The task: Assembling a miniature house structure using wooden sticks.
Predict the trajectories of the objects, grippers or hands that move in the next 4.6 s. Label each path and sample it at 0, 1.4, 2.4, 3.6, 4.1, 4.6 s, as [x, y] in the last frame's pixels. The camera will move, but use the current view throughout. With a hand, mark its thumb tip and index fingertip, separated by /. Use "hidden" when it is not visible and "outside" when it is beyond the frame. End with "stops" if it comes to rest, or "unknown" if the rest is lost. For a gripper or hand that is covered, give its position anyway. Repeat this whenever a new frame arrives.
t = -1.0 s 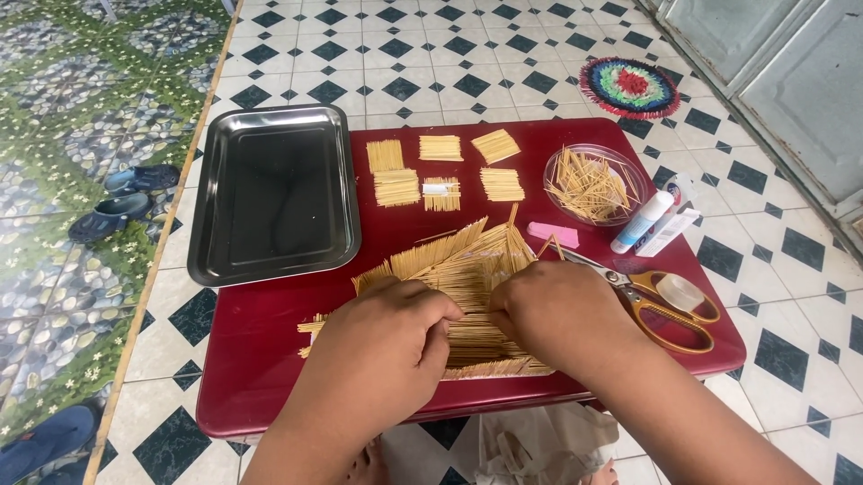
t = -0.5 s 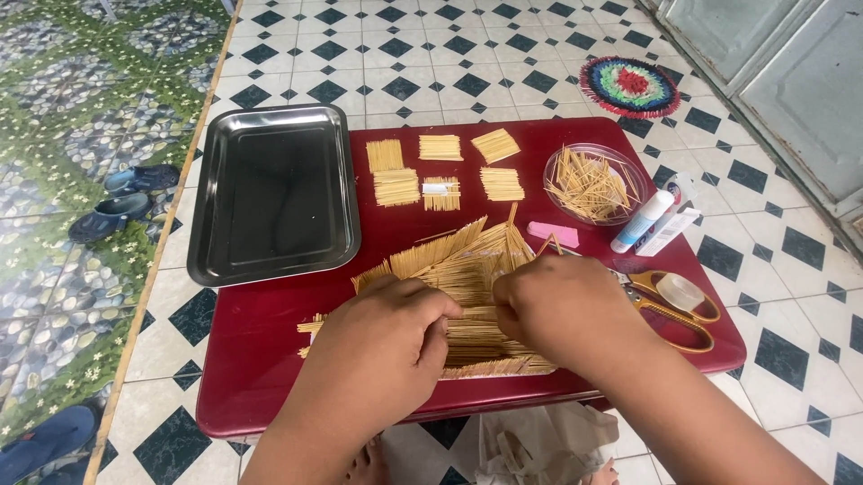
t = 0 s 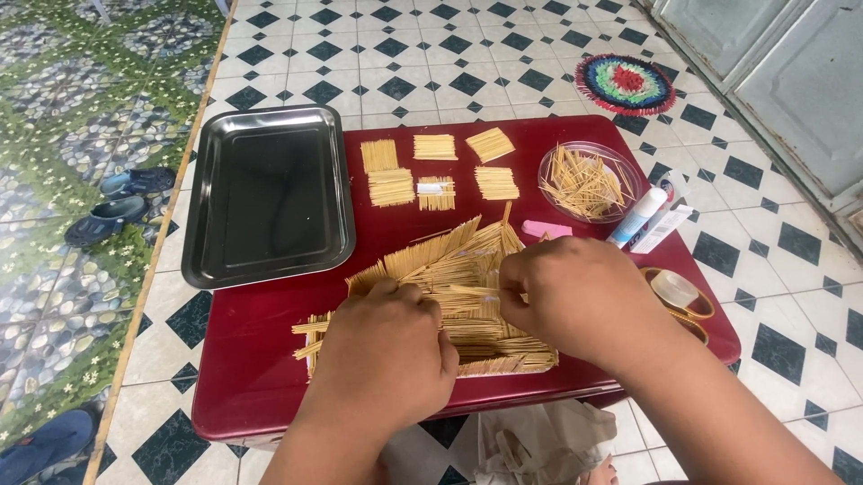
small bunch of thin wooden sticks: [475, 291] [477, 285] [479, 284] [464, 290] [456, 285] [439, 334]
left hand: [443, 339]/[418, 332] [465, 339]/[441, 340] [471, 335]/[441, 331] [445, 281]/[449, 262] [440, 290]/[444, 275] [348, 260]/[372, 251]
right hand: [512, 291]/[530, 302] [509, 290]/[517, 295] [511, 290]/[523, 297] [489, 304]/[495, 315] [480, 300]/[478, 291] [464, 332]/[468, 341]

